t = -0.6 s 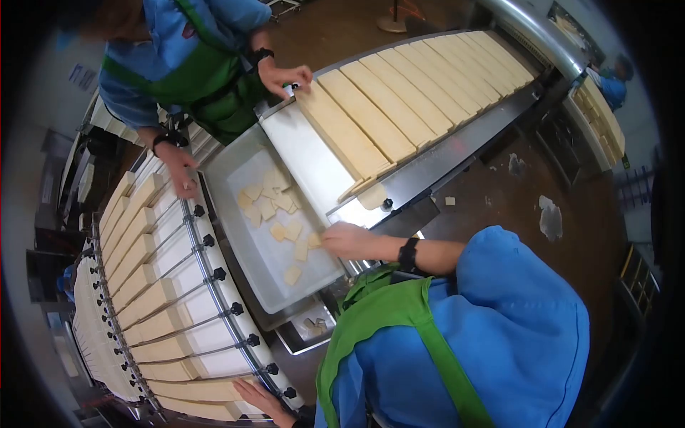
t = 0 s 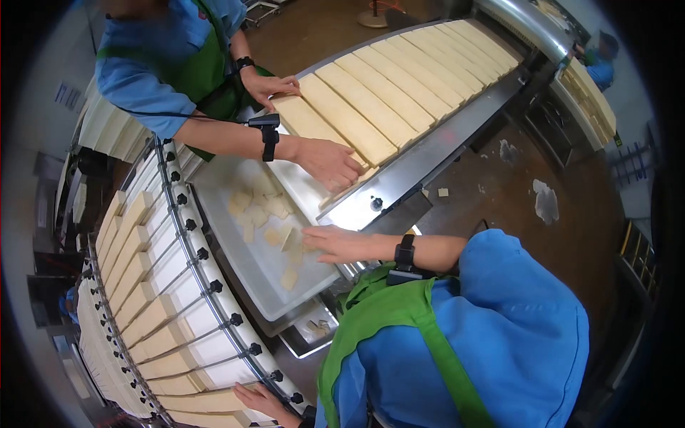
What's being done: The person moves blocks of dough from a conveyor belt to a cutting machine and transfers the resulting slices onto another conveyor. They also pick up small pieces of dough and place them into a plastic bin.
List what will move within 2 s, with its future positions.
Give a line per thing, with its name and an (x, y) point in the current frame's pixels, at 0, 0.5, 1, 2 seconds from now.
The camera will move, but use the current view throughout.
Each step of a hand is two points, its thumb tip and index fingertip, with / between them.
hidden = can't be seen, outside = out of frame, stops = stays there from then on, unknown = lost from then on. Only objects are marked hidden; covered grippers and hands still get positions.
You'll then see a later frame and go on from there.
long rectangular dough block: (347, 118) (339, 116) (343, 119) (229, 313)
narrow dough offcut: (347, 189) (320, 211) hidden hidden
left hand: (254, 383)/(235, 382) (303, 235)/(287, 214) (309, 91)/(303, 81) (182, 343)/(186, 340)
right hand: (322, 257)/(312, 240) (371, 164)/(385, 145) (367, 168)/(380, 147) (275, 287)/(252, 263)

